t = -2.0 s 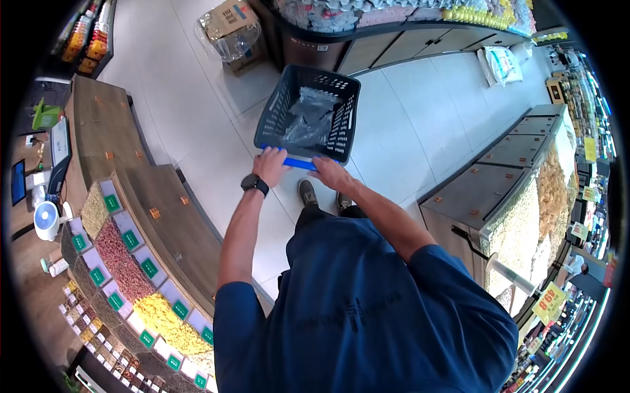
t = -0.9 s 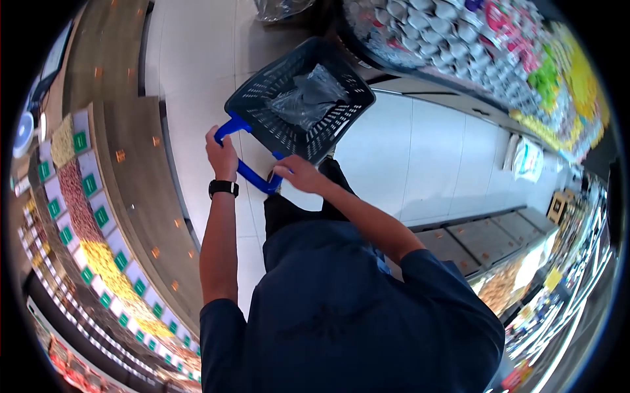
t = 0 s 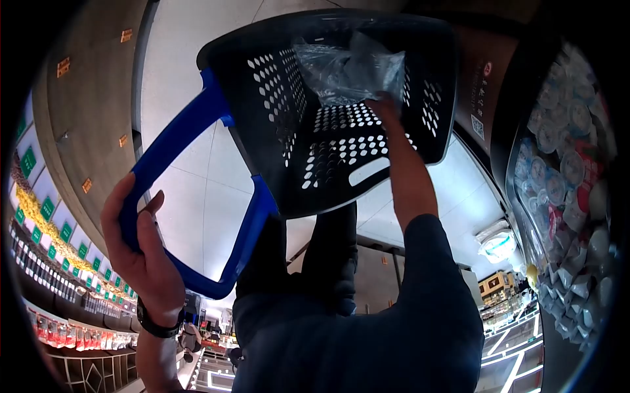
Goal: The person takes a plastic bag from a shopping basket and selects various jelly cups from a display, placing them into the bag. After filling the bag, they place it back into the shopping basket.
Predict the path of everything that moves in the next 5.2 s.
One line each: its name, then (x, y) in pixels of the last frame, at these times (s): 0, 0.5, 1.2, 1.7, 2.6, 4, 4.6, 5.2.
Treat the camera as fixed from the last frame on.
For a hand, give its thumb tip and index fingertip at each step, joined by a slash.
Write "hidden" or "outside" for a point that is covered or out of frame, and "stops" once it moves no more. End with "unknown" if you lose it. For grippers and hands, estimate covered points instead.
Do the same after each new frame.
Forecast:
black shopping basket with blue handle: (325, 113) (327, 114) (340, 105) (349, 82) (331, 85) stops
clear plastic bag: (352, 73) (354, 73) (325, 117) (351, 196) (379, 291) (470, 318) (489, 316) (499, 314)
left hand: (135, 213)/(126, 175) (137, 217)/(129, 179) (139, 225)/(125, 193) (143, 304)/(119, 306) (388, 312)/(391, 303) (494, 319)/(493, 318) (503, 322)/(501, 323) (513, 320)/(510, 321)
right hand: (365, 100)/(375, 95) (366, 100)/(391, 90) (303, 168)/(309, 164) (353, 281)/(355, 274) (369, 365)/(375, 361) (472, 342)/(471, 341) (486, 334)/(488, 332) (502, 323)/(504, 323)

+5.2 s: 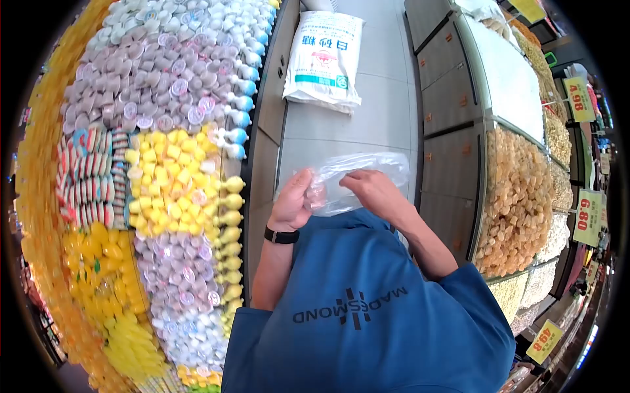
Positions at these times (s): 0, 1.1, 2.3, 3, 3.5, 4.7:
clear plastic bag: (354, 180) (297, 31) outside outside outside (255, 8)
yellow jelly cup: hidden hidden hidden outside hidden (239, 2)
left hand: (305, 167)/(317, 173) (284, 35)/(265, 35) (244, 4)/(234, 4) outside/(232, 1) outside/(234, 2) (253, 3)/outside
right hand: (353, 192)/(345, 182) (331, 30)/(307, 29) outside unknown

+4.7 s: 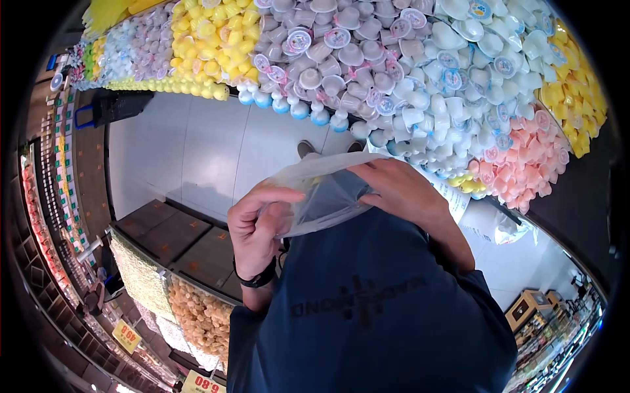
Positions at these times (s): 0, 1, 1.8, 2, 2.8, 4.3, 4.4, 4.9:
clear plastic bag: (323, 192) (348, 186) (325, 190) (303, 175) (240, 178) (298, 177) stops
yellow jelly cup: (315, 181) (347, 183) (324, 185) (293, 167) hidden hidden hidden hidden
yellow jelly cup: hidden hidden hidden (587, 95) (216, 169) hidden hidden hidden
left hand: (278, 208)/(295, 198) (284, 181)/(295, 175) (263, 179)/(276, 171) (247, 174)/(259, 166) (196, 180)/(204, 176) (236, 164)/(241, 168) (236, 163)/(241, 167) (241, 164)/(246, 167)

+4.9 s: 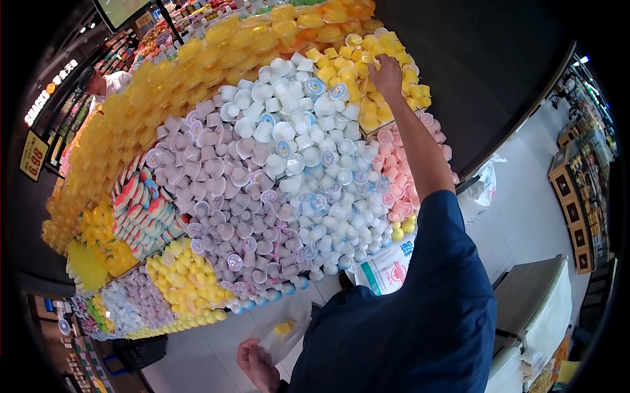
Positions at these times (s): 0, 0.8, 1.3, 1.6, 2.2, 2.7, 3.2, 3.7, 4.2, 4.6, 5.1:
clear plastic bag: (282, 332) (280, 322) (258, 338) (267, 338) (279, 328) (288, 325) (278, 325) (261, 341) (272, 334) (280, 331) (288, 326)
yellow jelly cup: (375, 64) (382, 105) (275, 338) (271, 339) (272, 329) (286, 327) hidden hidden hidden hidden hidden
pink jelly cup: hidden hidden hidden hidden hidden (397, 131) (400, 141) (275, 333) (261, 343) (270, 336) (278, 332)
right hand: (369, 63)/(378, 58) (392, 100)/(381, 96) (276, 337)/(270, 331) (279, 341)/(271, 337) (360, 193)/(361, 186) (391, 137)/(395, 134) (399, 151)/(401, 154) (280, 336)/(275, 333) (295, 315)/(290, 312) (389, 161)/(390, 153) (395, 143)/(392, 133)

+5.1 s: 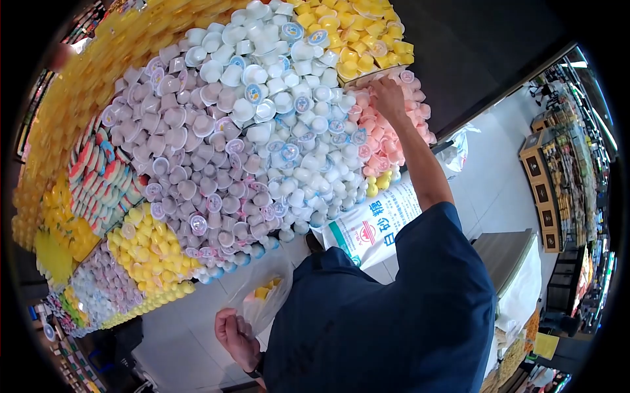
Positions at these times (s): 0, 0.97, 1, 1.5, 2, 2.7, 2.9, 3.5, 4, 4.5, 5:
clear plastic bag: (264, 294) (235, 310) (234, 311) (250, 303) (257, 292) (262, 295) (255, 295) (232, 319) (236, 310) (237, 316) (240, 324)
pink jelly cup: (376, 84) (232, 314) (231, 316) (241, 309) hidden hidden hidden hidden hidden hidden hidden
pink jelly cup: hidden hidden hidden hidden hidden (402, 94) (405, 93) (243, 310) (229, 323) hidden hidden
left hand: (229, 315)/(233, 315) (222, 322)/(227, 319) (222, 323)/(227, 320) (219, 321)/(223, 323) (225, 315)/(228, 317) (229, 315)/(232, 316) (227, 314)/(231, 314) (221, 330)/(226, 329) (215, 329)/(219, 330) (214, 328)/(217, 330) (217, 335)/(222, 336)
right hand: (375, 95)/(372, 84) (250, 302)/(240, 295) (250, 302)/(241, 296) (279, 253)/(269, 246) (387, 113)/(392, 109) (396, 91)/(397, 94) (410, 96)/(407, 96) (249, 310)/(239, 308) (252, 266)/(243, 259) (251, 11)/outside (252, 1)/outside

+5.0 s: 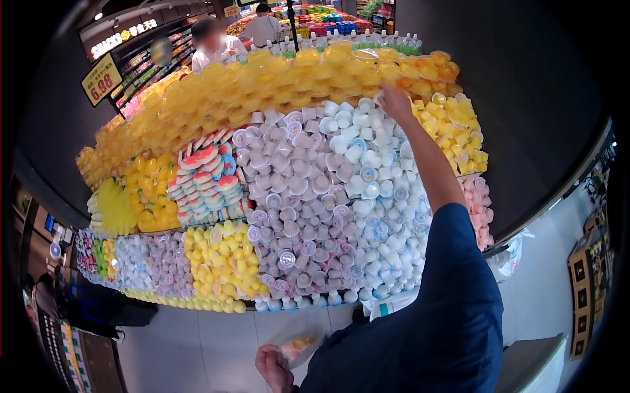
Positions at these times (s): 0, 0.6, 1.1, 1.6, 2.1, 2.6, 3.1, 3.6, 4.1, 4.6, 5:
clear plastic bag: (297, 346) (291, 339) (284, 345) (290, 344) (297, 342) (297, 346) (292, 338) (285, 342) (285, 346) (288, 340) (289, 341)
white jelly cup: (380, 98) (312, 314) (284, 348) (279, 352) (287, 350) hidden hidden hidden hidden hidden hidden
white jelly cup: hidden hidden hidden hidden (386, 130) (387, 126) (361, 244) (285, 344) (271, 347) (275, 340) (276, 344)
right hand: (380, 97)/(380, 87) (317, 319)/(308, 307) (298, 349)/(288, 345) (336, 285)/(328, 276) (384, 147)/(388, 139) (382, 131)/(393, 124) (375, 236)/(363, 229) (300, 343)/(289, 336) (315, 340)/(303, 332) (316, 259)/(311, 250) (315, 149)/(316, 136)

